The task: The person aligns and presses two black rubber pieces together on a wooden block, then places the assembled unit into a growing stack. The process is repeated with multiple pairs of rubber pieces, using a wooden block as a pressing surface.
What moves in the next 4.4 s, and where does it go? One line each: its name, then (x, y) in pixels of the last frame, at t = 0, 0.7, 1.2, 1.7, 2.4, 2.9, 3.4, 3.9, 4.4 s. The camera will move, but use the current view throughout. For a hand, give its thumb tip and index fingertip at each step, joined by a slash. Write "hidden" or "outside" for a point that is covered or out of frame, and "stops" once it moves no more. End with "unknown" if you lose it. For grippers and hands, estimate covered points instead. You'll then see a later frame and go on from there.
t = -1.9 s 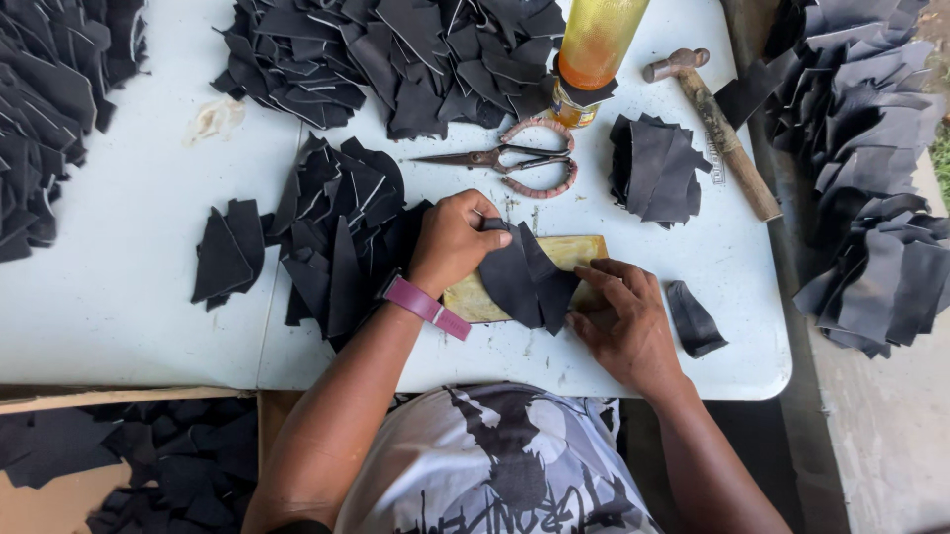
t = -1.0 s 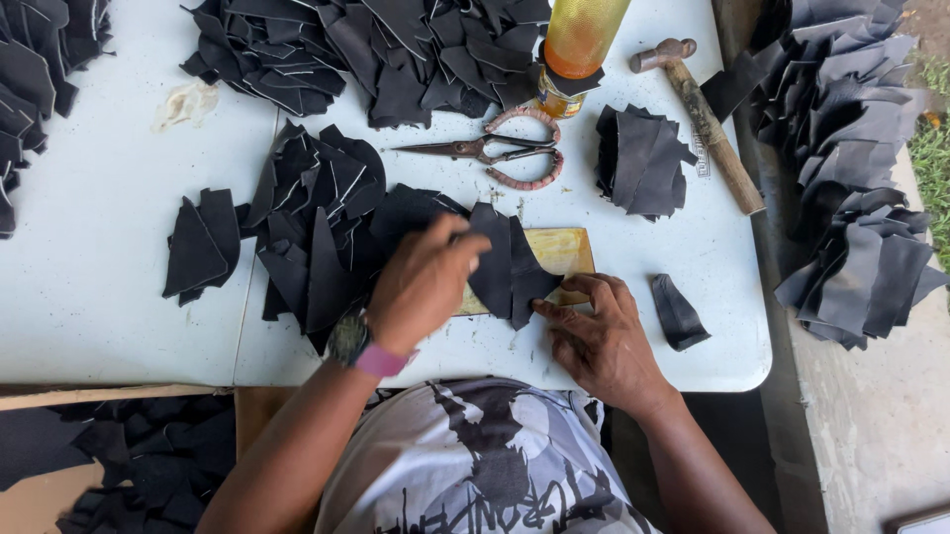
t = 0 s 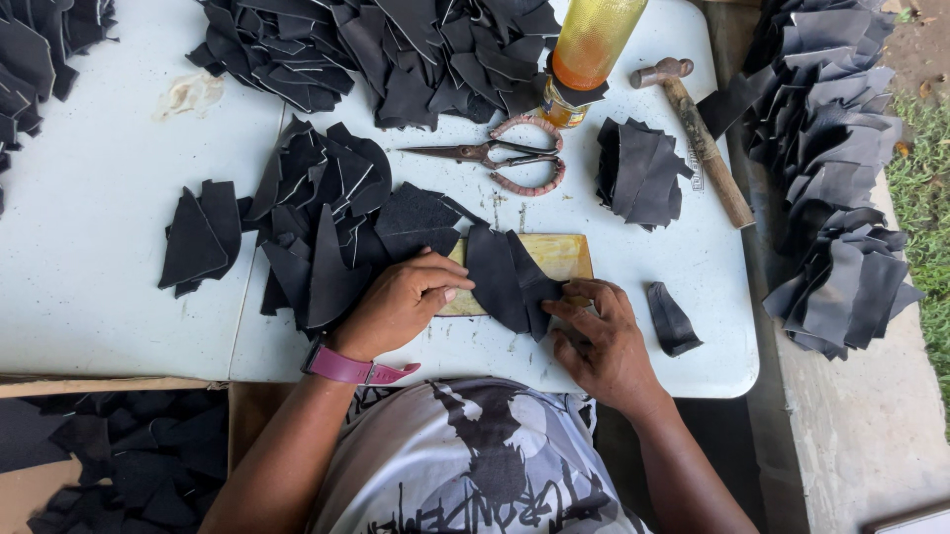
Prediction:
black pointed rubber piece: (534, 286) (537, 283) (533, 280) (532, 280) (533, 282) (534, 281) (528, 296) (530, 279) (549, 304)
left hand: (453, 290)/(467, 287) (468, 289)/(464, 274) (461, 274)/(463, 251) (462, 271)/(454, 243) (511, 312)/(498, 257) stops
right hand: (557, 341)/(548, 307) (572, 327)/(579, 269) (554, 319)/(574, 259) (572, 315)/(584, 259) (563, 281)/(565, 265) (612, 246)/(597, 211) (558, 248)/(526, 203) (544, 289)/(553, 268) (570, 288)/(567, 278)

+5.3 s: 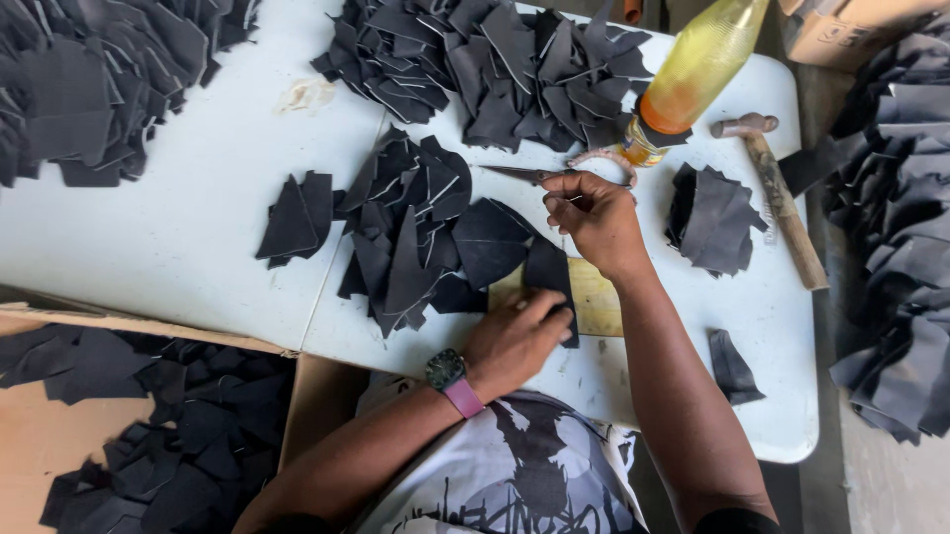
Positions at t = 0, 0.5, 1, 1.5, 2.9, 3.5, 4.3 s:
black leaf-shaped rubber piece: (548, 277) (560, 312) (560, 312) (560, 312) (560, 312) (560, 312) (538, 308)
black fan-shaped joined rubber piece: (488, 240) (488, 240) (485, 242) (488, 230) (525, 303) (450, 265) (259, 283)
left hand: (570, 337)/(568, 316) (376, 263)/(372, 247) (388, 271)/(383, 254) (447, 278)/(444, 258) (504, 272)/(523, 267) (420, 266)/(416, 231) (397, 276)/(365, 235)
right hand: (549, 202)/(546, 188) (542, 215)/(538, 202) (480, 289)/(484, 214) (488, 284)/(490, 228) (554, 278)/(537, 264) (586, 272)/(573, 247) (538, 262)/(532, 238)

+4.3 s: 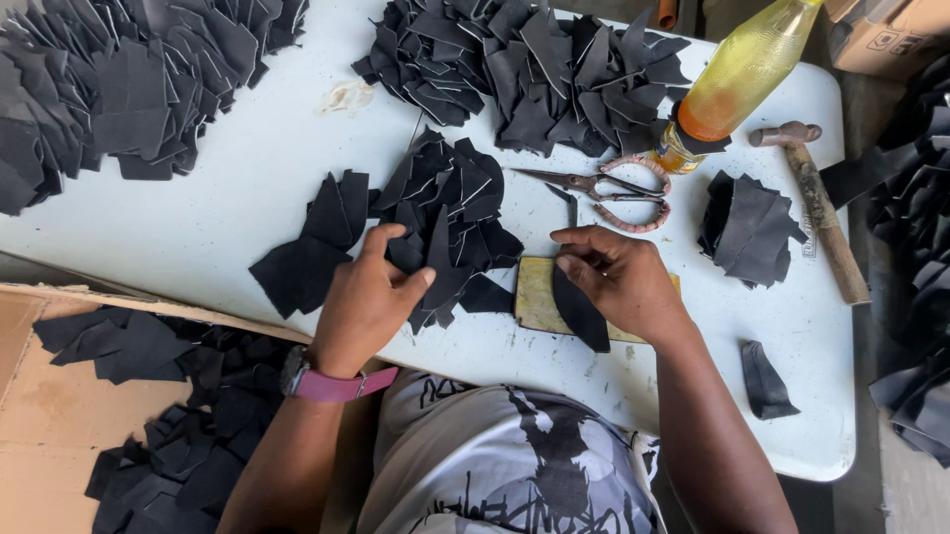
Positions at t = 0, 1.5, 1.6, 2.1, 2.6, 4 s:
black leaf-shaped rubber piece: (580, 307) (582, 294) (583, 294) (581, 294) (578, 295) (565, 292)
black long triangular rubber piece: (441, 260) (621, 309) (622, 310) (616, 316) (620, 315) (606, 318)
left hand: (427, 274)/(397, 233) (576, 332)/(567, 282) (575, 333)/(566, 283) (570, 348)/(566, 274) (554, 326)/(570, 270) (544, 268)/(549, 233)
right hand: (566, 266)/(561, 241) (629, 310)/(631, 280) (626, 311)/(630, 282) (623, 317)/(628, 289) (622, 367)/(631, 303) (612, 379)/(647, 299)

